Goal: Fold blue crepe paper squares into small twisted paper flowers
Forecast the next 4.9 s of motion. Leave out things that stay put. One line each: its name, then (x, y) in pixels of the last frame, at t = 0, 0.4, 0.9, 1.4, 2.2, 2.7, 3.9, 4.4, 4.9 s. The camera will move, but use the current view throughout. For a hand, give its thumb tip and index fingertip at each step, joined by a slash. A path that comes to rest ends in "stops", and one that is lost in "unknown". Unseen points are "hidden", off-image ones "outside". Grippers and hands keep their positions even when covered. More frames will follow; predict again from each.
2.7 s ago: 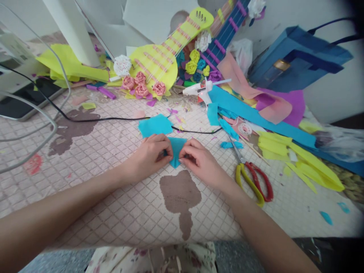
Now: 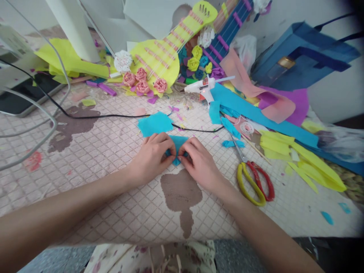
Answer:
left hand: (173, 155)/(174, 157) (171, 154)/(173, 157) (171, 159)/(173, 157) (176, 167)/(172, 156) (171, 155)/(171, 158) (171, 154)/(171, 158) (172, 156)/(173, 158) (175, 169)/(172, 157) (169, 154)/(171, 155)
right hand: (182, 156)/(181, 158) (181, 160)/(181, 158) (181, 160)/(181, 159) (181, 162)/(180, 158) (182, 156)/(183, 158) (182, 155)/(182, 159) (180, 161)/(180, 159) (177, 170)/(181, 159) (179, 160)/(181, 156)

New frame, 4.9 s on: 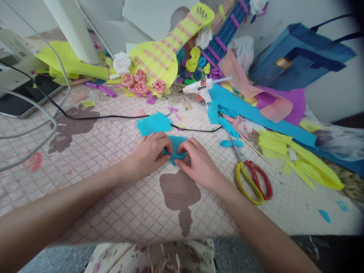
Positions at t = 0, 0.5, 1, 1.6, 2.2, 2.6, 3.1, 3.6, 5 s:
left hand: (168, 154)/(170, 155) (169, 161)/(169, 163) (167, 156)/(167, 159) (171, 153)/(170, 157) stops
right hand: (178, 160)/(180, 156) (186, 165)/(184, 166) (185, 161)/(184, 161) (182, 158)/(183, 160) (180, 158)/(182, 159) (180, 156)/(182, 158) (182, 155)/(182, 158) (182, 157)/(181, 157) (180, 159)/(179, 158)

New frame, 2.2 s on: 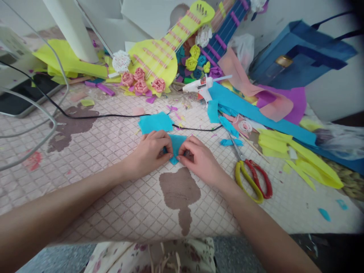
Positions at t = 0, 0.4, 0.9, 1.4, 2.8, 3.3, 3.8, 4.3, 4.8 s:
left hand: (171, 153)/(170, 155) (171, 153)/(170, 155) (170, 152)/(170, 155) (170, 153)/(171, 154) (170, 158)/(171, 156) (174, 173)/(171, 156) (175, 165)/(171, 156) (168, 149)/(171, 150) (175, 155)/(172, 150)
right hand: (179, 157)/(181, 158) (179, 155)/(181, 158) (182, 154)/(182, 158) (182, 156)/(181, 156) (179, 158)/(179, 157) (178, 167)/(179, 157) (176, 160)/(179, 157) (176, 161)/(180, 158) (188, 154)/(183, 153)

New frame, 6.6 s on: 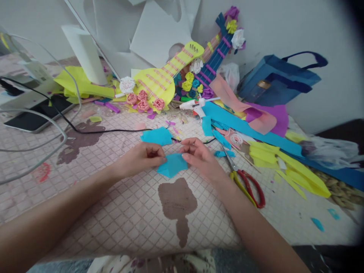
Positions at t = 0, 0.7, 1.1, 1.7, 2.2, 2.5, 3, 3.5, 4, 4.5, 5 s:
left hand: (167, 160)/(161, 165) (166, 152)/(166, 145) (174, 174)/(175, 153) (166, 171)/(169, 170) (166, 169)/(167, 172) (167, 168)/(169, 173) (166, 169)/(168, 172) (167, 169)/(169, 173) (169, 168)/(170, 171) stops
right hand: (183, 156)/(184, 146) (185, 164)/(181, 163) (186, 161)/(183, 156) (189, 172)/(185, 168) (189, 171)/(186, 169) (188, 172)/(185, 172) (188, 172)/(186, 172) (190, 172)/(187, 173) (185, 171)/(182, 170) stops

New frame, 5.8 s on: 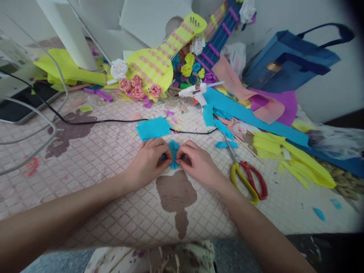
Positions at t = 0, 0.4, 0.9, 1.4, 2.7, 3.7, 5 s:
left hand: (170, 159)/(170, 161) (170, 158)/(170, 161) (170, 159)/(170, 161) (171, 160)/(171, 160) (173, 166)/(172, 158) (169, 160)/(172, 159) (170, 161)/(171, 162)

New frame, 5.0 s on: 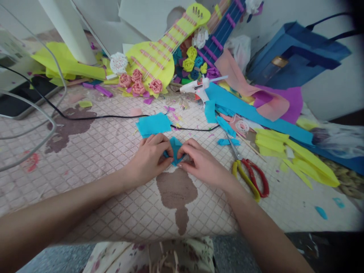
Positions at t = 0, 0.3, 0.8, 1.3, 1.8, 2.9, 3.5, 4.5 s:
left hand: (171, 158)/(171, 158) (173, 166)/(172, 155) (166, 161)/(167, 164) (170, 158)/(168, 159) (168, 156)/(168, 160) (170, 156)/(169, 157) stops
right hand: (182, 163)/(180, 161) (181, 160)/(179, 154) (188, 160)/(186, 162) (183, 160)/(183, 160) (185, 160)/(184, 161) (181, 158)/(182, 159) (181, 158)/(182, 159) (180, 165)/(180, 159)

